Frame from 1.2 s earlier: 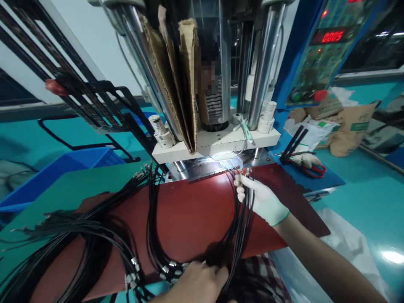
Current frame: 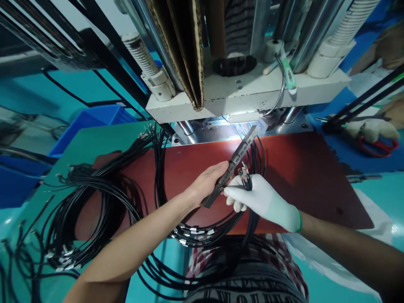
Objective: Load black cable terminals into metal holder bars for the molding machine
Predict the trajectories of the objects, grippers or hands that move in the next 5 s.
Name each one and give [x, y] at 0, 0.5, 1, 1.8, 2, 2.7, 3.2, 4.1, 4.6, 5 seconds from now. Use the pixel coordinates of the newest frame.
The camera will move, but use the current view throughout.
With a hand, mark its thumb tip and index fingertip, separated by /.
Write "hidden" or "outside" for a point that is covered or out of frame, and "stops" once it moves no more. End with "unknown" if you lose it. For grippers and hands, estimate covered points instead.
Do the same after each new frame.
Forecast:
bunch of black cables with metal terminals: [250, 229] [245, 233] [253, 220] [249, 226] [248, 229] [245, 230] [249, 224] [248, 229] [247, 226] [246, 226]
left hand: [232, 161]/[232, 177] [230, 164]/[227, 177] [228, 166]/[224, 178] [230, 168]/[227, 182] [230, 167]/[225, 181] [232, 172]/[225, 181] [229, 168]/[224, 180] [227, 170]/[228, 181] [230, 171]/[228, 182] [232, 173]/[228, 184]
right hand: [224, 189]/[229, 203] [225, 192]/[226, 203] [247, 186]/[253, 183] [233, 192]/[236, 191] [231, 189]/[243, 202] [227, 188]/[234, 199] [246, 196]/[251, 189] [243, 205]/[243, 196] [239, 187]/[245, 195] [230, 188]/[242, 201]

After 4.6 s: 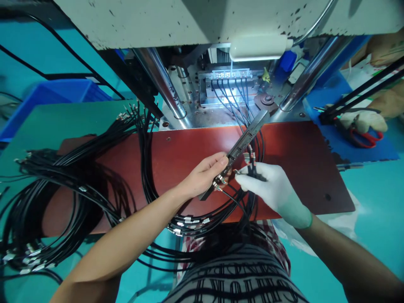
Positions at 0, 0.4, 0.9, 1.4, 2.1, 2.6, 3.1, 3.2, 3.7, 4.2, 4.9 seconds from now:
bunch of black cables with metal terminals: [246, 215] [245, 215] [243, 216] [249, 218] [246, 216] [249, 214] [249, 213] [250, 211] [247, 209] [247, 208] [249, 206]
left hand: [229, 158]/[226, 170] [231, 161]/[226, 173] [233, 160]/[223, 171] [226, 155]/[219, 167] [234, 166]/[224, 174] [230, 159]/[223, 171] [233, 166]/[224, 176] [234, 167]/[224, 176] [231, 162]/[221, 172] [233, 167]/[223, 175] [232, 162]/[222, 173]
right hand: [238, 176]/[243, 183] [228, 177]/[240, 190] [232, 173]/[236, 176] [241, 165]/[241, 171] [234, 169]/[239, 178] [249, 166]/[246, 178] [241, 167]/[250, 177] [241, 166]/[249, 175] [250, 158]/[251, 169] [249, 157]/[251, 172] [269, 153]/[260, 163]

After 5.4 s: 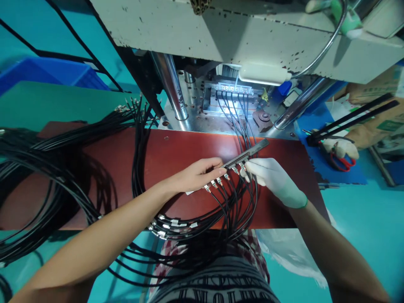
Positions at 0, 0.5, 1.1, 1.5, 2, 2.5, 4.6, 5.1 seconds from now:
bunch of black cables with metal terminals: [236, 215] [236, 214] [235, 215] [236, 215] [225, 233] [225, 233] [249, 209] [249, 209]
slotted metal holder bar: [229, 165] [228, 167] [229, 167] [229, 166] [229, 167] [229, 166] [259, 158] [259, 158]
bunch of black cables with white labels: [218, 210] [218, 210] [218, 210] [218, 210] [218, 210] [218, 210] [247, 171] [253, 222]
slotted metal holder bar: [232, 88] [232, 88] [232, 88] [232, 88] [232, 88] [232, 88] hidden [223, 101]
left hand: [228, 170]/[217, 178] [230, 170]/[216, 178] [230, 170]/[216, 178] [229, 169]/[216, 177] [230, 169]/[216, 177] [230, 168]/[215, 176] [254, 125]/[253, 130] [252, 207]/[242, 228]
right hand: [244, 163]/[247, 179] [253, 166]/[251, 169] [248, 169]/[251, 173] [245, 170]/[248, 173] [216, 191]/[218, 194] [217, 191]/[220, 194] unknown

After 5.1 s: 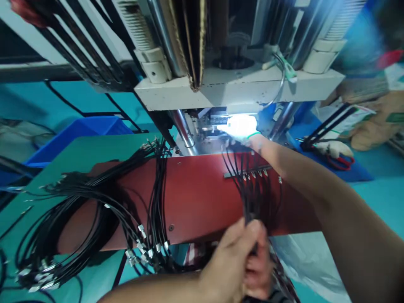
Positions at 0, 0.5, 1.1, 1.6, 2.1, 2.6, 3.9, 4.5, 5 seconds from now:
bunch of black cables with metal terminals: [268, 206] [268, 206] [268, 206] [268, 206] [268, 206] [251, 227] [256, 219] [256, 218] [247, 209]
slotted metal holder bar: [249, 172] [249, 172] [249, 172] [249, 172] [249, 172] [249, 170] [257, 169] [261, 165] [249, 151]
bunch of black cables with white labels: [252, 221] [211, 197] [175, 176] stops
slotted metal holder bar: [221, 127] [226, 153] [229, 153] [232, 155] [234, 158] [230, 159] [230, 159] [230, 159] hidden
right hand: [218, 127]/[231, 133] [228, 157]/[233, 153] [233, 143]/[230, 148] unknown

